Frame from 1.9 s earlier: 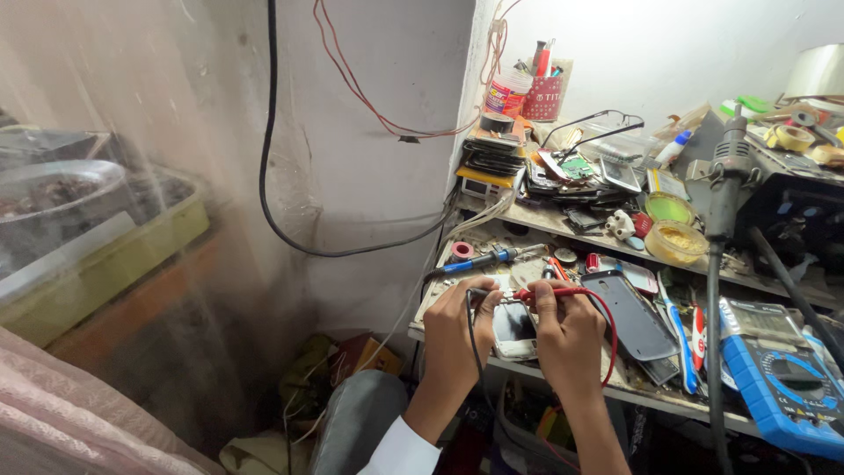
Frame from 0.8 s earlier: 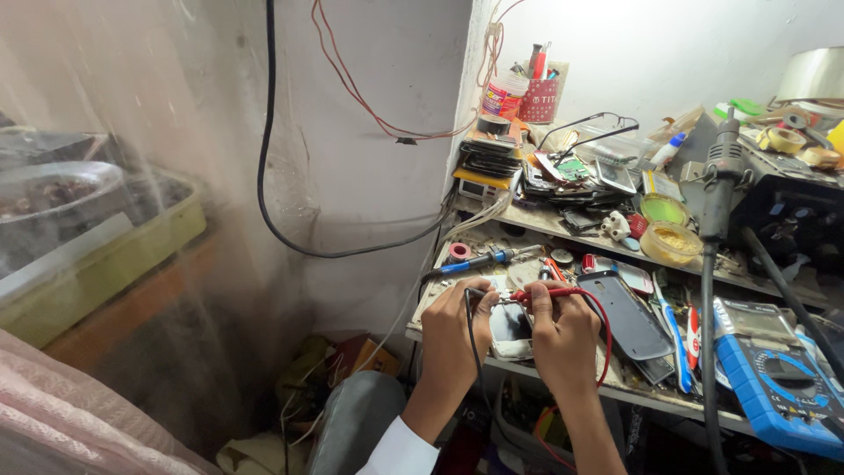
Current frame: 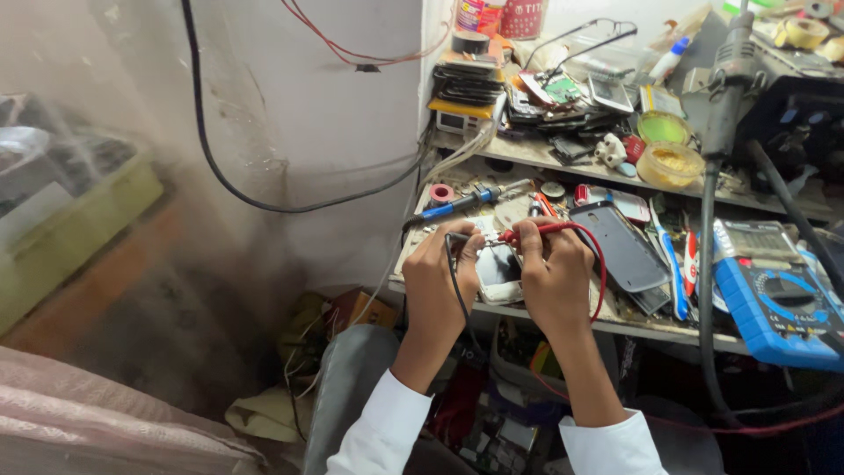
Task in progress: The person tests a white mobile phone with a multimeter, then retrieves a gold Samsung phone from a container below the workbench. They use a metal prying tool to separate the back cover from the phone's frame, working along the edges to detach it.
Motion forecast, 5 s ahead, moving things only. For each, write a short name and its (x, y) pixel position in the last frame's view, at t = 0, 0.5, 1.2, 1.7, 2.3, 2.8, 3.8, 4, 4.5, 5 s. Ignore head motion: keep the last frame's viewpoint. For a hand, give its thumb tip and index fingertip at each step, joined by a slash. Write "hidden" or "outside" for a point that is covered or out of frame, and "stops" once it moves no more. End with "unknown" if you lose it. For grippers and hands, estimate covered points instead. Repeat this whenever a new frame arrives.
red multimeter probe: (530, 231) (527, 228) (532, 229) (529, 230) (529, 229) (529, 228) (526, 230) (548, 227) stops
right hand: (526, 222)/(521, 228) (525, 219)/(519, 227) (524, 221)/(517, 227) (523, 223)/(516, 228) (522, 222)/(517, 227) (523, 222)/(517, 228) (516, 222)/(513, 227) (548, 216)/(535, 223) (537, 214)/(529, 224) (533, 216)/(526, 226)

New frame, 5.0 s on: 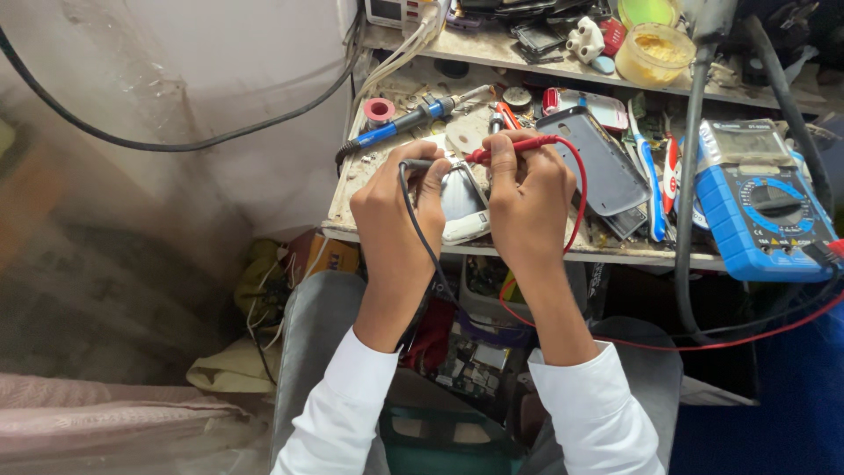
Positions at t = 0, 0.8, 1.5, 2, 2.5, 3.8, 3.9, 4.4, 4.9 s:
red multimeter probe: (509, 148) (507, 150) (506, 149) (505, 150) (505, 154) (522, 189) stops
black multimeter probe: (418, 164) (418, 165) (417, 165) (422, 166) (436, 154) (438, 170) stops
left hand: (445, 159)/(432, 151) (443, 160)/(431, 150) (442, 160)/(430, 150) (445, 161)/(432, 150) (457, 151)/(450, 148) (459, 165)/(441, 138) (463, 164)/(440, 139) stops
right hand: (496, 136)/(489, 149) (495, 139)/(490, 149) (496, 139)/(489, 150) (494, 141)/(488, 150) (490, 143)/(485, 152) (501, 175)/(495, 179) stops

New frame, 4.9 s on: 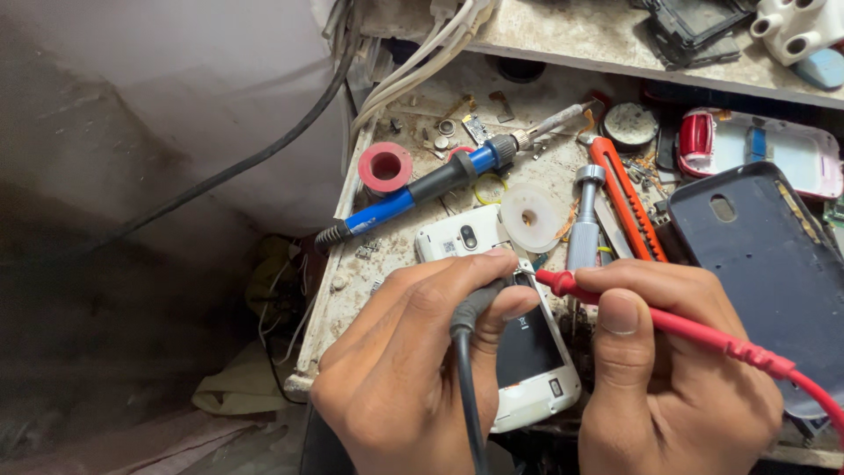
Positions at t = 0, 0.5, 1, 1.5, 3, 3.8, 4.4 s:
red multimeter probe: (657, 319) (657, 326) (654, 328) (654, 310) (641, 309) (628, 292) (624, 288)
black multimeter probe: (477, 303) (471, 316) (478, 315) (474, 299) (460, 296) (455, 283) (451, 294)
left hand: (532, 281)/(492, 253) (537, 290)/(495, 256) (541, 294)/(493, 259) (534, 272)/(487, 245) (510, 267)/(471, 246) (501, 270)/(470, 244) (502, 294)/(469, 263)
right hand: (613, 276)/(599, 271) (610, 280)/(596, 274) (610, 282)/(595, 277) (621, 274)/(600, 280) (589, 264)/(585, 251) (593, 269)/(574, 262) (603, 276)/(579, 267)

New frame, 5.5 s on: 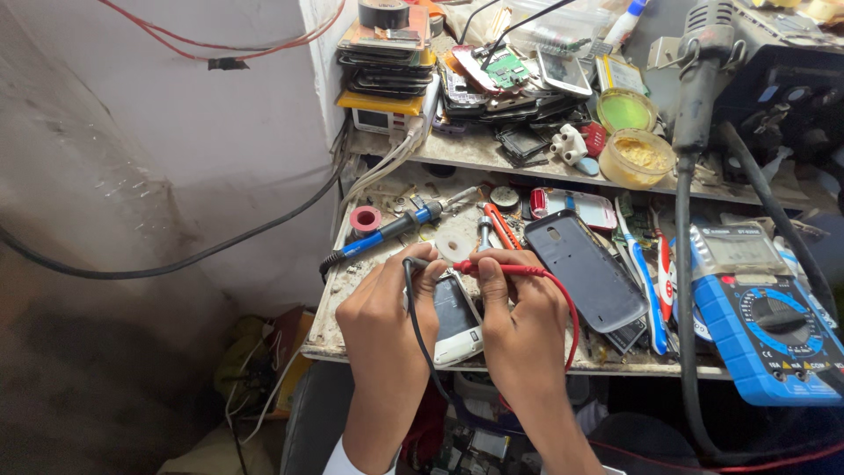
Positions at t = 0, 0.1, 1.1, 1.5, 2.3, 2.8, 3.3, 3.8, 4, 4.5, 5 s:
red multimeter probe: (500, 268) (500, 267) (498, 267) (498, 269) (659, 367) hidden hidden hidden hidden hidden hidden
black multimeter probe: (417, 264) (417, 264) (415, 263) (415, 265) (554, 350) hidden hidden hidden hidden hidden hidden
white mobile phone: (452, 309) (452, 309) (452, 309) (452, 309) (452, 309) (452, 309) (452, 309) (452, 309) (452, 309) (431, 294) (417, 261)
left hand: (438, 261)/(425, 248) (437, 261)/(424, 248) (437, 260)/(424, 248) (437, 263)/(424, 251) (558, 366)/(548, 342) outside/(597, 469) outside outside/(450, 456) (450, 458)/(441, 437) (457, 462)/(453, 444) outside/(467, 471)
right hand: (486, 258)/(478, 262) (486, 258)/(478, 262) (484, 259)/(479, 262) (484, 258)/(479, 265) (577, 367)/(586, 332) (812, 449)/(808, 429) (797, 446)/(805, 432) outside outside (434, 394)/(422, 350) (426, 379)/(416, 353)

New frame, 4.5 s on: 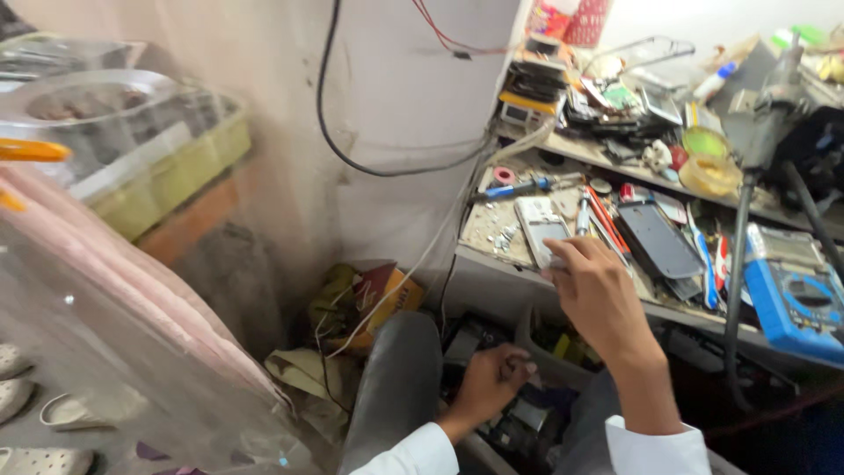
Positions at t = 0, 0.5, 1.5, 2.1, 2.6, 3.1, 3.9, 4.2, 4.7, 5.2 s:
white mobile phone: (543, 230) (541, 204) (544, 287) (501, 278) (441, 256) (458, 263) (520, 286) (515, 281) (547, 286) (598, 267)
dark blue phone back cover: (658, 239) (658, 239) (658, 239) (658, 239) (658, 239) (661, 207) (531, 282) (524, 280) (552, 289) (601, 274)
left hand: (530, 369)/(526, 360) (535, 379)/(533, 382) (501, 288)/(538, 235) (486, 282)/(471, 227) (406, 237)/(417, 201) (428, 237)/(435, 204) (485, 270)/(539, 238) (469, 270)/(497, 221) (552, 271)/(575, 250) (545, 313)/(547, 296)
right hand: (551, 273)/(549, 244) (550, 260)/(549, 240) (585, 364)/(602, 344) (548, 304)/(553, 312) (630, 246)/(665, 221) (648, 228)/(672, 213) (557, 287)/(567, 263) (523, 322)/(544, 273) (572, 300)/(587, 268) (607, 291)/(607, 290)

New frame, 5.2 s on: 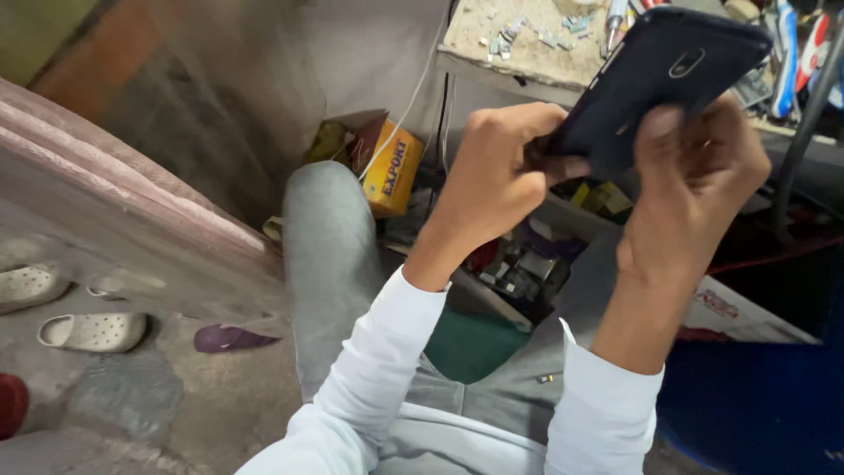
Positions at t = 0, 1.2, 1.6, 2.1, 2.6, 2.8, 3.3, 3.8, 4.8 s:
dark smartphone with grey screen: hidden hidden (461, 222) (455, 219) (458, 221) (461, 221) (478, 219) (472, 214) (466, 210)
left hand: (560, 163)/(564, 137) (445, 245)/(444, 237) (457, 231)/(444, 202) (453, 245)/(445, 216) (443, 238)/(438, 231) (448, 236)/(438, 229) (450, 215)/(443, 213) (468, 228)/(459, 208) (471, 232)/(448, 196)
right hand: (667, 112)/(662, 117) (456, 233)/(468, 232) (457, 223)/(464, 230) (442, 224)/(450, 236) (447, 227)/(455, 235) (454, 218)/(465, 215) (471, 211)/(465, 215) (478, 211)/(471, 217) (465, 210)/(471, 213)

